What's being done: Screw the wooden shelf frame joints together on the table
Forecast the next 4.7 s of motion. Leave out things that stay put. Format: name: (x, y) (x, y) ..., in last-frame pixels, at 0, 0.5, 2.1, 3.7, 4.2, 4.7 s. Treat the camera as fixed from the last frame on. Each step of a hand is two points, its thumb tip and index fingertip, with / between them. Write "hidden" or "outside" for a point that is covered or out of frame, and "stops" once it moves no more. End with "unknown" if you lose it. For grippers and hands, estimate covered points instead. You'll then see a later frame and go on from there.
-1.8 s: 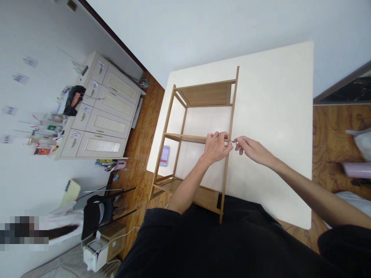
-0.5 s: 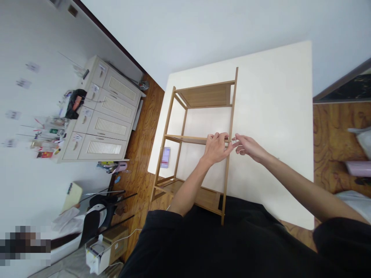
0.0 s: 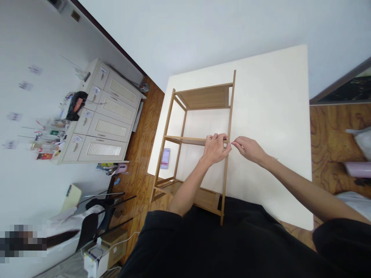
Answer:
three-tier wooden shelf: (195, 141) (195, 141) (196, 142) (186, 148) (187, 157) (191, 149)
small metal hex key: (232, 143) (232, 145) (262, 159) hidden (272, 164) (272, 164)
small metal screw: hidden hidden (256, 148) (232, 136) (247, 129) (246, 114)
left hand: (229, 143)/(226, 138) (229, 143)/(226, 138) (229, 143)/(226, 141) (216, 159)/(215, 153) (223, 151)/(217, 155) (235, 115)/(241, 106)
right hand: (232, 142)/(234, 148) (230, 139)/(233, 152) (261, 158)/(262, 160) (234, 134)/(235, 134) (250, 124)/(248, 126) (249, 112)/(249, 114)

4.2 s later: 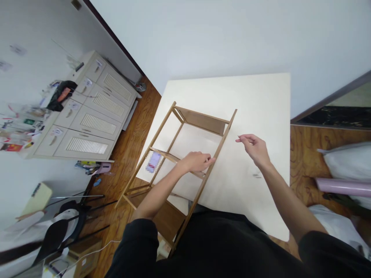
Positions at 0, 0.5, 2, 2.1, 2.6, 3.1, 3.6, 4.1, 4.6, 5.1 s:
three-tier wooden shelf: (179, 162) (183, 154) stops
small metal screw: (237, 141) (237, 127) stops
left hand: (214, 160)/(208, 163) (227, 126)/(233, 118) (228, 122)/(235, 122) (227, 122)/(235, 122) (228, 122)/(235, 122) (228, 122)/(234, 122) (228, 122)/(235, 122) (231, 122)/(235, 123) (232, 122)/(235, 122) (237, 127)/(241, 121)
right hand: (240, 136)/(238, 138) (240, 125)/(240, 127) (240, 124)/(239, 124) (239, 123)/(239, 124) (238, 124)/(239, 125) (239, 123)/(239, 125) (239, 123)/(239, 124) (239, 123)/(239, 124) stops

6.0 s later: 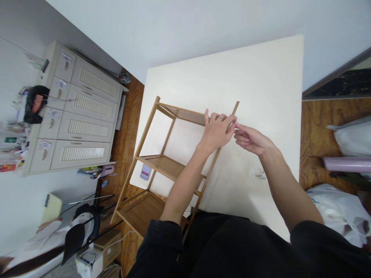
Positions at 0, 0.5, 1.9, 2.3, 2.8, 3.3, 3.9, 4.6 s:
small metal hex key: (260, 176) (260, 176) (233, 131) (233, 131) (233, 130) (234, 129) (234, 134) (233, 135)
right hand: (234, 125)/(236, 128) (245, 133)/(250, 124) (239, 127)/(238, 127) (238, 128)/(237, 127) (239, 127)/(236, 127) (237, 126)/(237, 126) (239, 128)/(236, 128) (236, 124)/(240, 127)

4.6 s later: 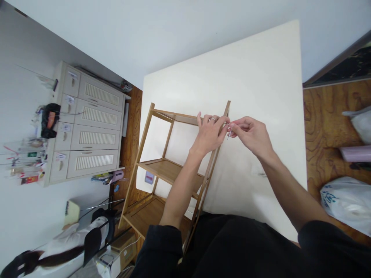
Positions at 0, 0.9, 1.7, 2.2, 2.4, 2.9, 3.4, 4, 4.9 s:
small metal hex key: (229, 134) (232, 130) (231, 124) (229, 128) (229, 126) (232, 127) stops
right hand: (227, 124)/(232, 126) (231, 130)/(231, 125) (230, 115)/(235, 115) (227, 125)/(230, 136) (227, 121)/(230, 133) (230, 116)/(229, 132) (232, 118)/(231, 127) (232, 127)/(230, 123) (233, 132)/(224, 125)

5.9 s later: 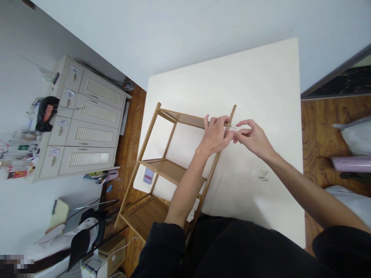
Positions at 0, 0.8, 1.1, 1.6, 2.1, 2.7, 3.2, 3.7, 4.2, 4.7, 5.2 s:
right hand: (231, 130)/(235, 127) (237, 124)/(236, 125) (240, 118)/(237, 113) (236, 144)/(227, 145) (242, 130)/(232, 120) (230, 138)/(231, 148) (237, 121)/(238, 125) (236, 121)/(233, 128) (227, 142)/(229, 148) (227, 131)/(231, 144) (230, 129)/(236, 133)

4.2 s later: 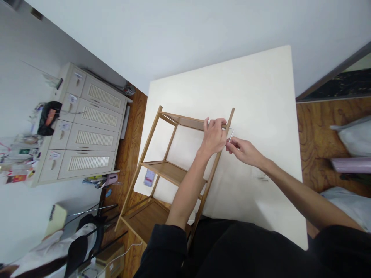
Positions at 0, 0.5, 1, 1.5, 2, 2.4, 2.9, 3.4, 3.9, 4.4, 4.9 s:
three-tier wooden shelf: (172, 173) (171, 173) (171, 174) (171, 175) (170, 174) (170, 177) (172, 177) (176, 174) (165, 194) hidden (96, 246)
left hand: (220, 130)/(226, 123) (221, 130)/(226, 123) (222, 129)/(227, 124) (221, 128)/(226, 123) (220, 129)/(226, 121) (227, 130)/(226, 122) (223, 152)/(218, 148) (217, 158)/(218, 158) (215, 235)/(226, 200) unknown
right hand: (227, 143)/(229, 149) (226, 132)/(230, 145) (229, 130)/(234, 133) (229, 128)/(234, 130) (237, 124)/(243, 124) (239, 152)/(240, 155) (228, 179)/(226, 178) (214, 168)/(215, 175) (237, 160)/(233, 169) unknown

